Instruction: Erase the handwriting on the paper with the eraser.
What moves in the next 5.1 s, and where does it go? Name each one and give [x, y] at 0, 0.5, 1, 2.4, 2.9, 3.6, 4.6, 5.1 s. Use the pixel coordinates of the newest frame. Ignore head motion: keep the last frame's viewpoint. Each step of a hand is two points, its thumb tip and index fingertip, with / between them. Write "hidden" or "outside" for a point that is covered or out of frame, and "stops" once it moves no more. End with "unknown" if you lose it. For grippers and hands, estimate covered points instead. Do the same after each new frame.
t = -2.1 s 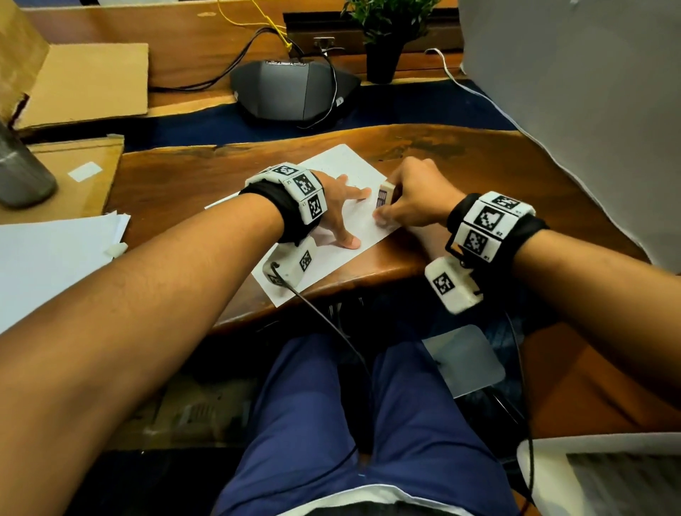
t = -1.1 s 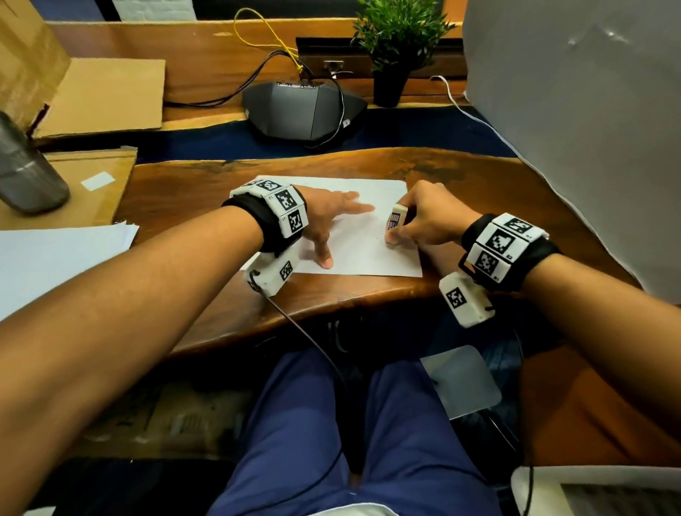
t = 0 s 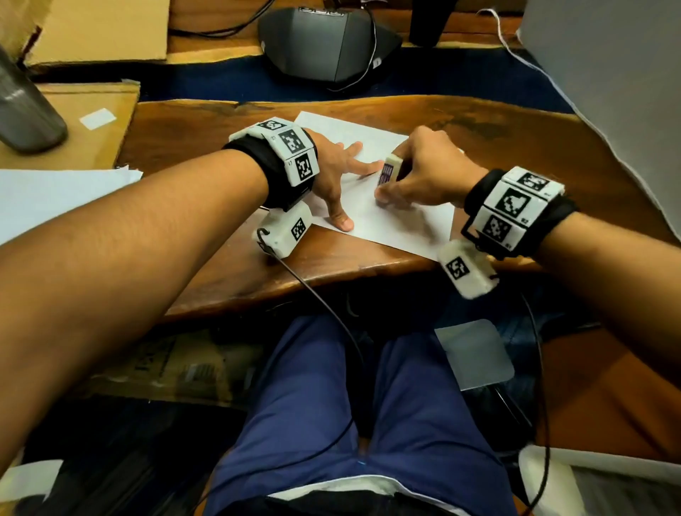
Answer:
white sheet of paper: [360, 186] [360, 187] [366, 185] [369, 184] [369, 184] [366, 184] [390, 179] [381, 172]
white eraser in printed sleeve: [389, 173] [395, 165] [407, 149] [405, 135] [409, 129] [381, 185] [448, 158] [452, 138]
left hand: [348, 227]/[378, 159] [348, 228]/[379, 160] [364, 216]/[383, 154] [360, 218]/[387, 144] [358, 219]/[388, 147] [361, 220]/[390, 146] [351, 172]/[373, 126] [391, 220]/[418, 156]
right hand: [374, 196]/[386, 187] [381, 191]/[391, 178] [394, 168]/[402, 160] [389, 161]/[397, 154] [393, 153]/[403, 145] [368, 205]/[380, 202] [433, 181]/[439, 174] [436, 156]/[441, 149]

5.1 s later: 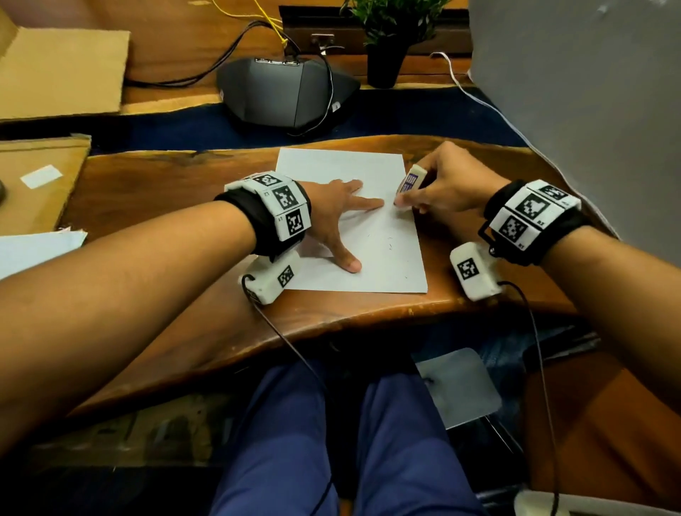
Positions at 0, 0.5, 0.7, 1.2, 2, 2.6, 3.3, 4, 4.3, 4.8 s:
white sheet of paper: [343, 218] [346, 217] [346, 218] [347, 217] [338, 219] [338, 220] [334, 219] [336, 221] [337, 220] [325, 218]
white eraser in printed sleeve: [411, 182] [397, 194] [392, 204] [394, 213] [399, 207] [371, 241] [382, 224] [374, 232] [373, 233] [371, 208]
left hand: [355, 268]/[380, 199] [359, 270]/[382, 192] [359, 273]/[384, 193] [359, 272]/[383, 194] [342, 286]/[383, 203] [340, 291]/[379, 204] [340, 292]/[377, 204] [337, 293]/[376, 206] [335, 291]/[377, 205] [315, 263]/[353, 191]
right hand: [396, 200]/[402, 192] [383, 213]/[391, 201] [383, 221]/[390, 210] [387, 229]/[392, 218] [387, 228]/[394, 214] [364, 261]/[370, 251] [373, 244]/[379, 233] [363, 253]/[371, 244] [361, 254]/[370, 245] [358, 229]/[366, 221]

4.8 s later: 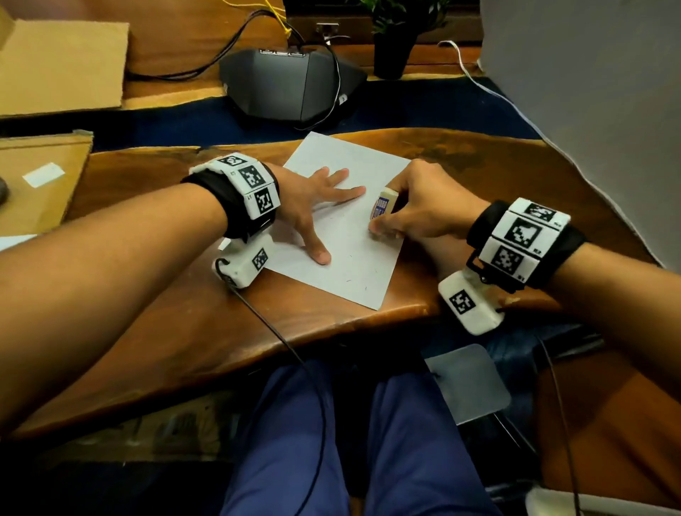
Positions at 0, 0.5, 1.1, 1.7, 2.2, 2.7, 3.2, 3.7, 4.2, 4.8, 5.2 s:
white sheet of paper: [334, 216] [334, 214] [360, 241] [359, 250] [359, 247] [358, 250] [354, 247] [359, 243] [346, 245] stops
white eraser in printed sleeve: [383, 205] [387, 195] [417, 191] [384, 207] [385, 209] [386, 224] [371, 247] [396, 246] [429, 224] [428, 222] [414, 234]
left hand: [325, 263]/[362, 187] [333, 261]/[360, 182] [337, 239]/[344, 215] [345, 275]/[374, 192] [344, 283]/[375, 192] [350, 287]/[374, 206] [333, 300]/[368, 213] [353, 297]/[369, 206] [359, 274]/[342, 231] [371, 297]/[400, 225] [370, 296]/[398, 222]
right hand: [370, 227]/[378, 219] [370, 214]/[377, 200] [404, 213]/[411, 201] [373, 231]/[384, 221] [374, 234]/[385, 225] [372, 248]/[384, 238] [360, 273]/[367, 262] [382, 268]/[393, 259] [413, 246]/[421, 231] [411, 243]/[420, 233] [401, 253]/[412, 241]

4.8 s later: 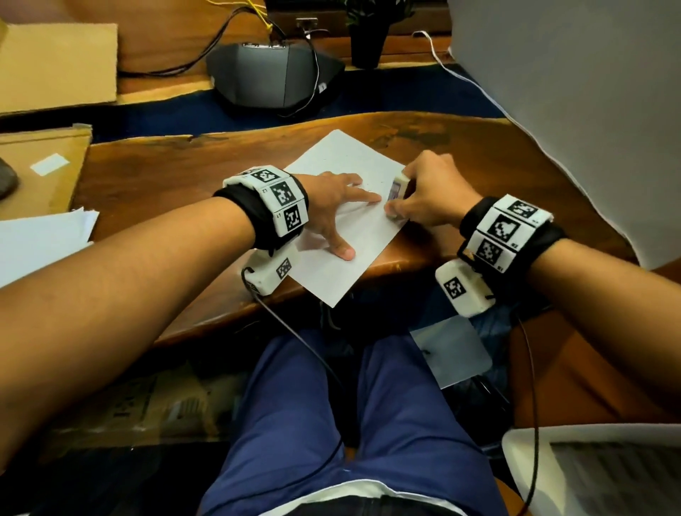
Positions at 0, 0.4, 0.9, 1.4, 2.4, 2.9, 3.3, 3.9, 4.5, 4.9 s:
white eraser in printed sleeve: [398, 189] [386, 201] [392, 197] [341, 181] [333, 194] [315, 217] [318, 205] [326, 187] [299, 208] [301, 214]
left hand: [351, 257]/[376, 195] [349, 256]/[373, 192] [305, 255]/[359, 211] [315, 245]/[331, 180] [308, 251]/[327, 180] [298, 259]/[327, 181] [298, 260]/[326, 181] [300, 259]/[322, 182] [299, 260]/[314, 175] [297, 262]/[320, 178]
right hand: [384, 208]/[392, 200] [376, 217]/[386, 208] [382, 220]/[391, 209] [330, 203]/[341, 194] [324, 217]/[333, 207] [311, 238]/[321, 232] [310, 227]/[323, 218] [315, 210]/[328, 202] [295, 229]/[307, 222] [296, 231]/[305, 221]

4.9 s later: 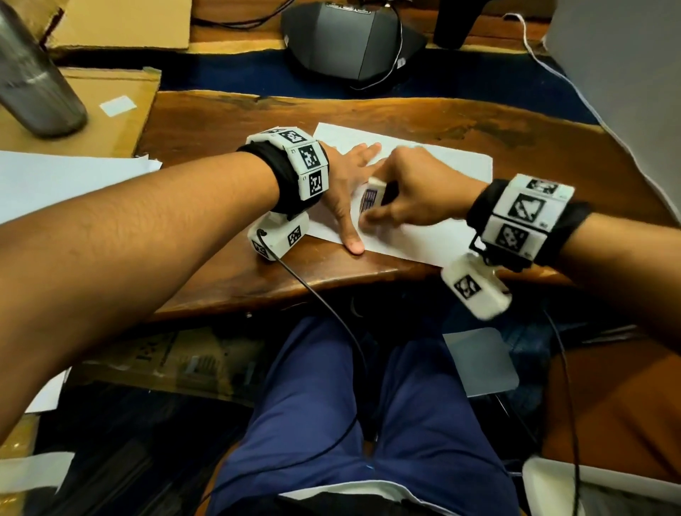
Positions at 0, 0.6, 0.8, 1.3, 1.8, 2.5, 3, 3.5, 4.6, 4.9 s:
white eraser in printed sleeve: [371, 199] [384, 188] [385, 198] [440, 187] [440, 185] [396, 140] [386, 152] [385, 169] [394, 162] [397, 157]
left hand: [357, 249]/[391, 163] [357, 251]/[387, 158] [355, 251]/[389, 155] [366, 183]/[375, 141] [370, 215]/[386, 177] [359, 234]/[376, 141] [355, 234]/[374, 139] [356, 234]/[374, 138] [355, 236]/[376, 142] [352, 236]/[381, 144]
right hand: [363, 216]/[374, 207] [370, 213]/[382, 205] [371, 219]/[382, 213] [425, 204]/[430, 206] [425, 202]/[429, 198] [383, 164]/[392, 153] [376, 178]/[388, 167] [378, 195]/[385, 183] [386, 190]/[396, 180] [390, 180]/[400, 170]

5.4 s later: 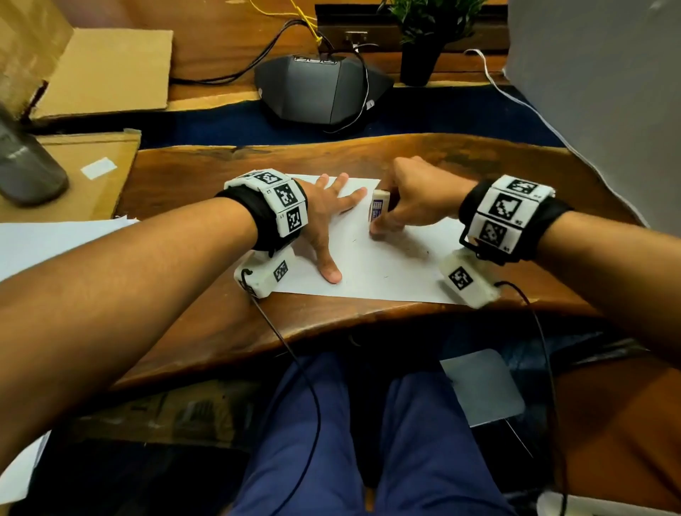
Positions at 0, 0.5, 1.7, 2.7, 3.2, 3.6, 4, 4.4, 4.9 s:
white sheet of paper: [364, 238] [368, 237] [373, 249] [370, 220] [369, 219] [368, 218] [372, 219] [367, 218] [349, 228]
white eraser in printed sleeve: [379, 207] [381, 185] [402, 208] [398, 190] [382, 213] [386, 205] [376, 235] [421, 213] [409, 200]
left hand: [333, 279]/[361, 187] [337, 280]/[364, 187] [358, 263]/[319, 244] [351, 253]/[361, 206] [347, 260]/[375, 187] [346, 263]/[375, 187] [350, 266]/[375, 185] [365, 254]/[354, 186] [368, 266]/[394, 200]
right hand: [373, 234]/[380, 222] [370, 210]/[381, 198] [394, 228]/[400, 218] [388, 211]/[392, 202] [370, 235]/[379, 226] [373, 229]/[382, 220] [365, 254]/[372, 247] [410, 235]/[419, 222] [397, 221]/[406, 207]

